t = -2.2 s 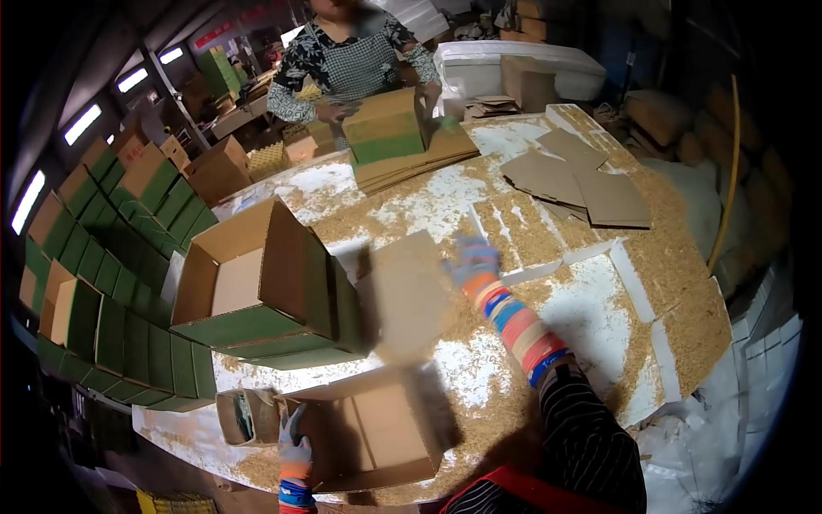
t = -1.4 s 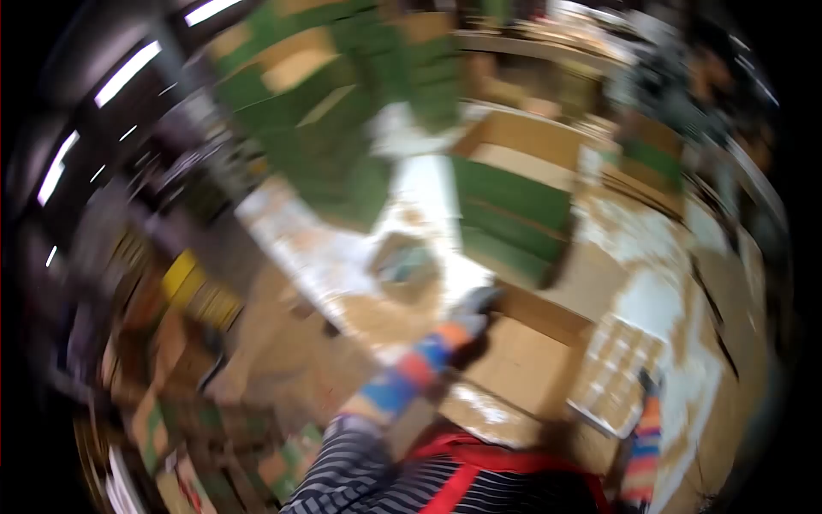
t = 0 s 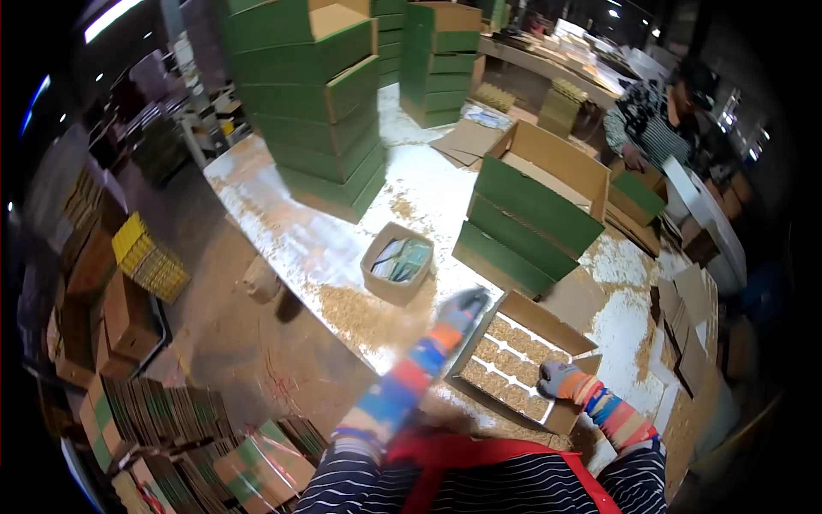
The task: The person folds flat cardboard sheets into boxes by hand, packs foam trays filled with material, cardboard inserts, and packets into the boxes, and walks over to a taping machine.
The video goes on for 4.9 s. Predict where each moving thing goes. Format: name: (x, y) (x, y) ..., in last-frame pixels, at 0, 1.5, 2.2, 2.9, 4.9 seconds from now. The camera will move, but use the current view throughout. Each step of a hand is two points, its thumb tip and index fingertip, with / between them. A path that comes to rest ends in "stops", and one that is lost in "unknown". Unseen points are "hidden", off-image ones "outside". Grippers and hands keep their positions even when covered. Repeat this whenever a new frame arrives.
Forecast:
green and brown cardboard box: (524, 362) (528, 367) (523, 369) (665, 313) hidden
brown cardboard insert sheet: (574, 302) (639, 298) (517, 370) hidden hidden
left hand: (479, 298)/(479, 288) (499, 339)/(507, 315) (498, 349)/(482, 324) (506, 176)/(462, 129) unknown
right hand: (536, 381)/(544, 375) (626, 344)/(624, 329) (575, 380)/(572, 367) (684, 349)/(677, 334) unknown

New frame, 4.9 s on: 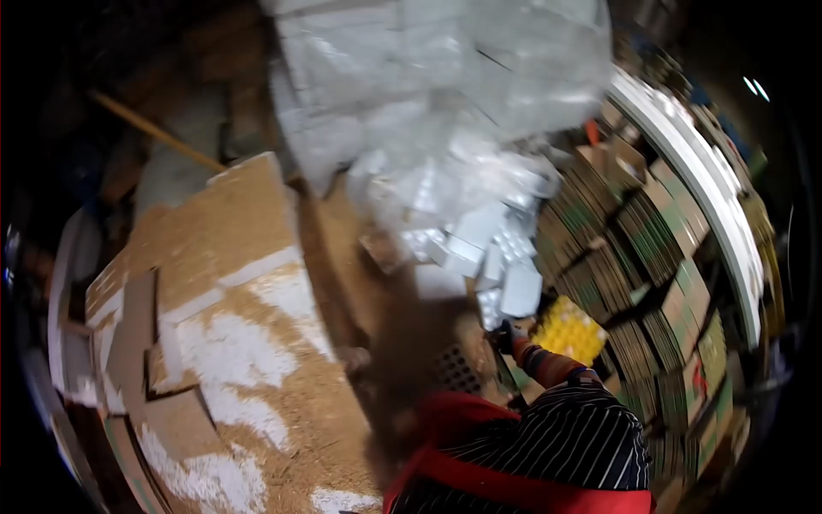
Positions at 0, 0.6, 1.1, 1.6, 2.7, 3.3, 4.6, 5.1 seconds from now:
bundle of flat green and brown boxes: (589, 420) (589, 420) (589, 420) (589, 420) (590, 431) (628, 400) (259, 436) (217, 417)
red plastic strap: hidden hidden (584, 440) (562, 461) (581, 468) hidden (284, 333) (284, 333)

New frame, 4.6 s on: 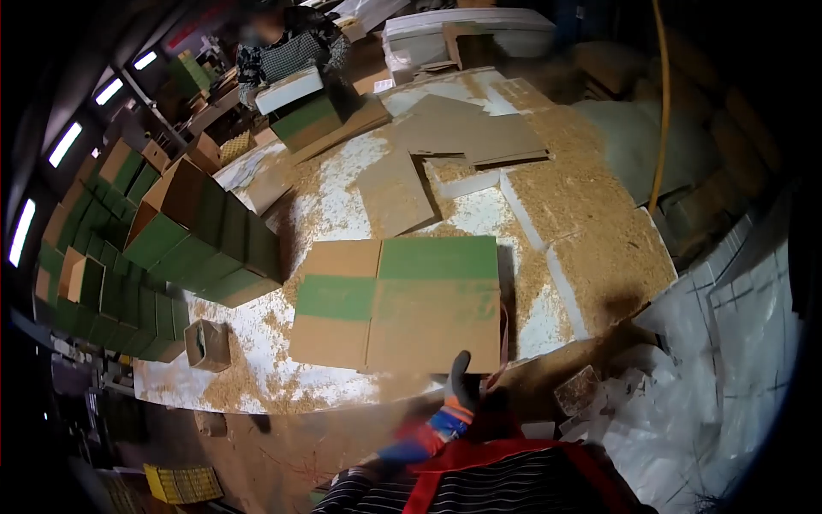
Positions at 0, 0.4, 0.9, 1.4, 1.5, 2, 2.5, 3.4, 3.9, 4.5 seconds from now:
bundle of flat green and brown boxes: (396, 305) (413, 296) (406, 298) (399, 295) (394, 306) stops
green and brown cardboard box: hidden hidden hidden hidden hidden (334, 295) (312, 238) (344, 269) (360, 283) (360, 294)
left hand: (461, 356)/(473, 351) (458, 392)/(454, 356) (310, 322)/(324, 319) (336, 348)/(292, 321) (390, 374)/(366, 324) (268, 310)/(289, 295) (240, 262)/(233, 226) (306, 274)/(254, 232) (297, 294)/(310, 290) (289, 268)/(289, 233)
right hand: (568, 445)/(569, 439) (522, 266)/(531, 239) (501, 368)/(503, 364) (546, 371)/(557, 363) (462, 346)/(473, 299) (385, 258)/(363, 232) (379, 301)/(359, 275) (324, 218)/(312, 156) (390, 261)/(416, 211) (572, 283)/(606, 266)

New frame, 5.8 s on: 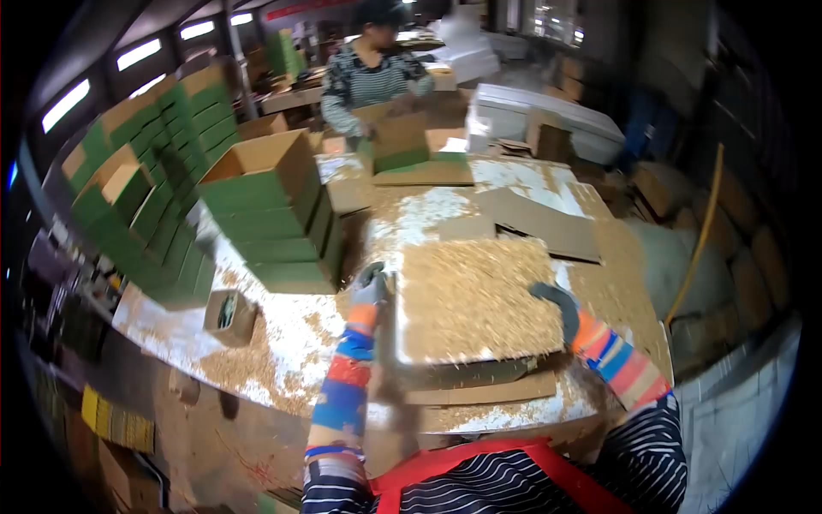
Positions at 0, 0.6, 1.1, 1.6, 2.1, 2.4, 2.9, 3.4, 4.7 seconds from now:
green and brown cardboard box: (462, 366) (459, 330) (471, 325) (462, 325) (462, 325) (462, 325) (465, 322) (469, 312) (244, 152)
white foam tray filled with husks: (478, 299) (467, 324) (464, 333) (461, 332) (461, 332) (461, 332) (461, 332) hidden hidden
small printed packet: hidden hidden hidden hidden (278, 328) (465, 308) (494, 308) hidden hidden
brown cardboard insert sheet: hidden hidden hidden (471, 245) (464, 200) (467, 269) (523, 173) (460, 321) (460, 321)
left hand: (381, 274)/(384, 268) (341, 286)/(322, 275) (283, 337)/(274, 328) (327, 333)/(319, 329) (282, 326)/(282, 323) (445, 327)/(439, 266) (393, 321)/(392, 298) (353, 315)/(373, 308) (212, 216)/(194, 209)
right hand: (535, 289)/(520, 290) (506, 313)/(508, 295) (488, 336)/(494, 314) (513, 262)/(523, 264) (488, 224)/(486, 216) (504, 291)/(506, 286) (531, 214)/(535, 203) (549, 267)/(528, 261) (317, 159)/(318, 154)

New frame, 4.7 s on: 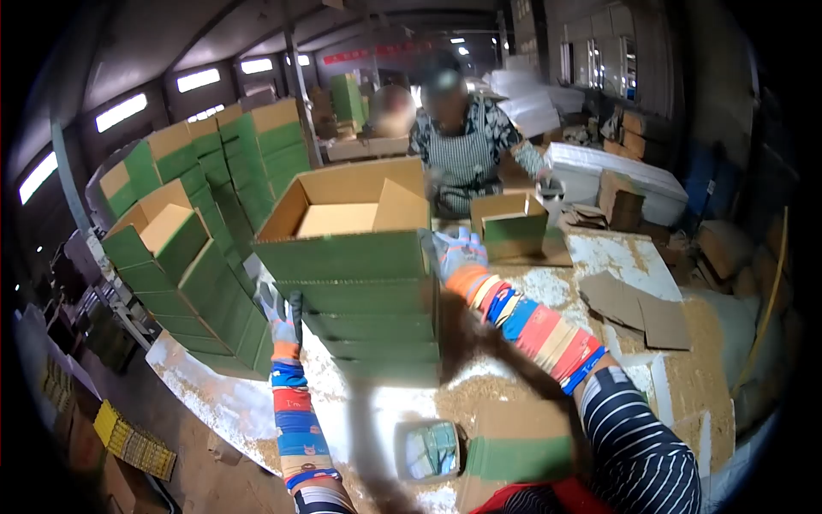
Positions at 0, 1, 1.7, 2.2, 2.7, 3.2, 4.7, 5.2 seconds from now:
green and brown cardboard box: hidden (592, 446) (593, 409) (574, 435) (569, 423) (591, 429) (589, 433) (588, 436)
white foam tray filled with husks: hidden hidden hidden hidden (713, 422) (681, 422) (581, 443) (582, 442)
left hand: (294, 298)/(268, 283) (573, 454)/(568, 443) (561, 424)/(562, 403) (542, 422)/(534, 399) (477, 434)/(473, 412) (543, 444)/(548, 404) (538, 425)/(531, 409) (529, 423)/(519, 405)
right hand: (438, 243)/(436, 235) (648, 438)/(649, 411) (655, 446)/(643, 418) (639, 433)/(641, 400) (629, 465)/(646, 418) (677, 415)/(683, 411) (588, 420)/(569, 400) (606, 431)/(601, 422)

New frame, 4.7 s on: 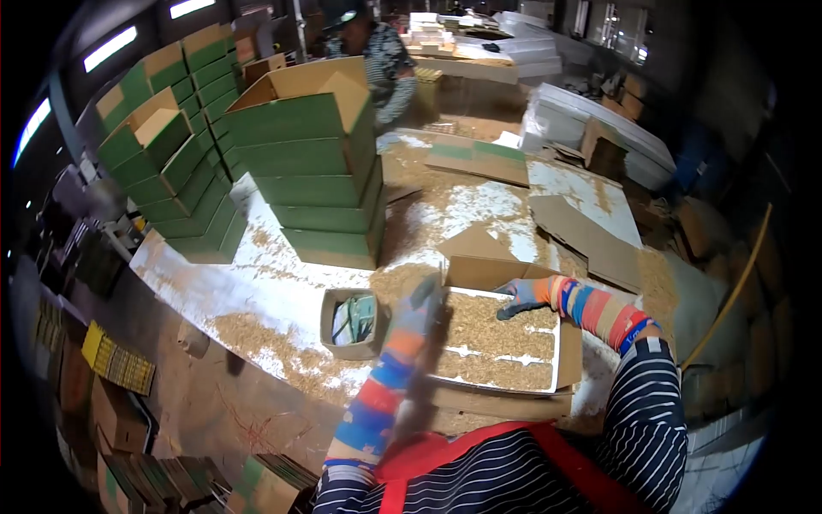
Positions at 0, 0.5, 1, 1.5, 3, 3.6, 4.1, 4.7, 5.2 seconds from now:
brown cardboard insert sheet: (478, 245) (478, 245) (477, 264) (563, 234) (500, 341) hidden hidden hidden hidden
green and brown cardboard box: (503, 332) (501, 334) (496, 330) (496, 330) (501, 333) (452, 62) (304, 67) (293, 65) (293, 65)
left hand: (438, 296)/(436, 280) (428, 290)/(424, 273) (343, 326)/(334, 324) (335, 317)/(325, 315) (456, 345)/(436, 317) (244, 128)/(234, 121) (261, 133)/(228, 129) (455, 393)/(465, 381) (463, 249)/(458, 237)
right hand: (501, 314)/(487, 293) (516, 328)/(515, 320) (501, 271)/(517, 253) (586, 263)/(583, 263) (541, 357)/(541, 337) (482, 87)/(466, 95) (390, 81)/(380, 99) (493, 410)/(484, 364) (536, 305)/(541, 263)

